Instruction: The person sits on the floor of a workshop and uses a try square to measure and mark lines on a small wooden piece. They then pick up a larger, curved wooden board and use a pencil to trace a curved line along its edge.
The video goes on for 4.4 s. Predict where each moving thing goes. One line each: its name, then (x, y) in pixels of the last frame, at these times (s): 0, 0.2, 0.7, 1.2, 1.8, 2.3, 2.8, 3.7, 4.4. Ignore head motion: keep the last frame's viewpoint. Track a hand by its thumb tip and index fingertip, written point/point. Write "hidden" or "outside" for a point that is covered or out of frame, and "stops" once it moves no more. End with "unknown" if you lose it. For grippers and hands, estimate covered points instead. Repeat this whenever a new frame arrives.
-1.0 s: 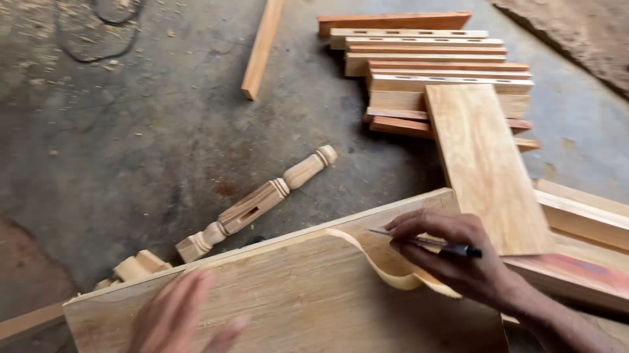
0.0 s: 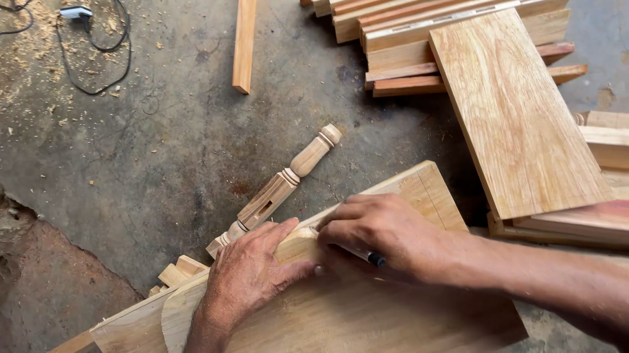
pen with black end: (360, 253) (411, 278) (429, 272) (477, 279) (531, 279) (588, 302) (522, 296) (515, 317) (312, 328)
wooden template board with curved edge: (329, 312) (316, 312) (312, 309) (320, 311) (327, 310) (328, 309) (322, 297) (358, 332) outside
left hand: (319, 273)/(293, 217) (324, 272)/(292, 216) (323, 271)/(291, 216) (313, 276)/(287, 218) (296, 279)/(281, 222) (285, 282)/(289, 234) (275, 251)/(247, 221) (300, 323)/(274, 297) (284, 350)/(266, 320)
right hand: (347, 259)/(332, 241) (386, 276)/(367, 258) (415, 281)/(426, 267) (441, 282)/(428, 269) (493, 298)/(516, 286) (552, 293)/(572, 288) (485, 292)/(489, 253) (492, 311)/(491, 294) (305, 352)/(304, 304)

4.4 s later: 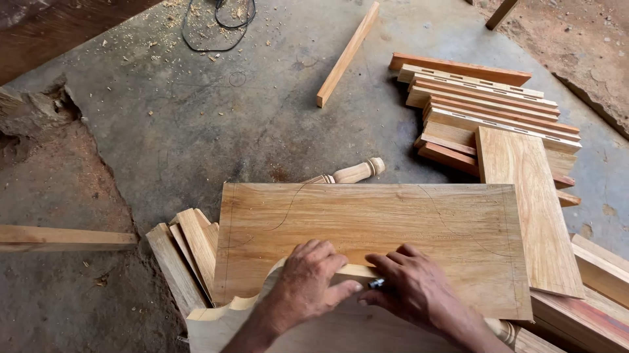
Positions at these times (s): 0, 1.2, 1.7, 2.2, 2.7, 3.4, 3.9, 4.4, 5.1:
pen with black end: (376, 283) hidden hidden hidden hidden hidden (432, 332) (455, 352) outside
wooden template board with curved edge: (339, 322) outside (323, 352) outside outside outside outside outside outside
wide rectangular board with traced lines: (369, 235) (305, 189) (177, 219) (311, 205) (336, 219) (342, 267) (342, 256) (338, 256) (348, 236)
left hand: (356, 286)/(339, 263) (343, 161)/(290, 152) (233, 165)/(177, 171) (343, 152)/(300, 158) (342, 188)/(331, 166) (361, 232)/(342, 208) (189, 275)/(194, 271) (230, 263)/(237, 252) unknown
right hand: (367, 300)/(373, 263) outside/(377, 350) (393, 339)/(379, 321) outside/(374, 343) outside/(387, 342) outside/(380, 345) outside/(374, 343) outside outside

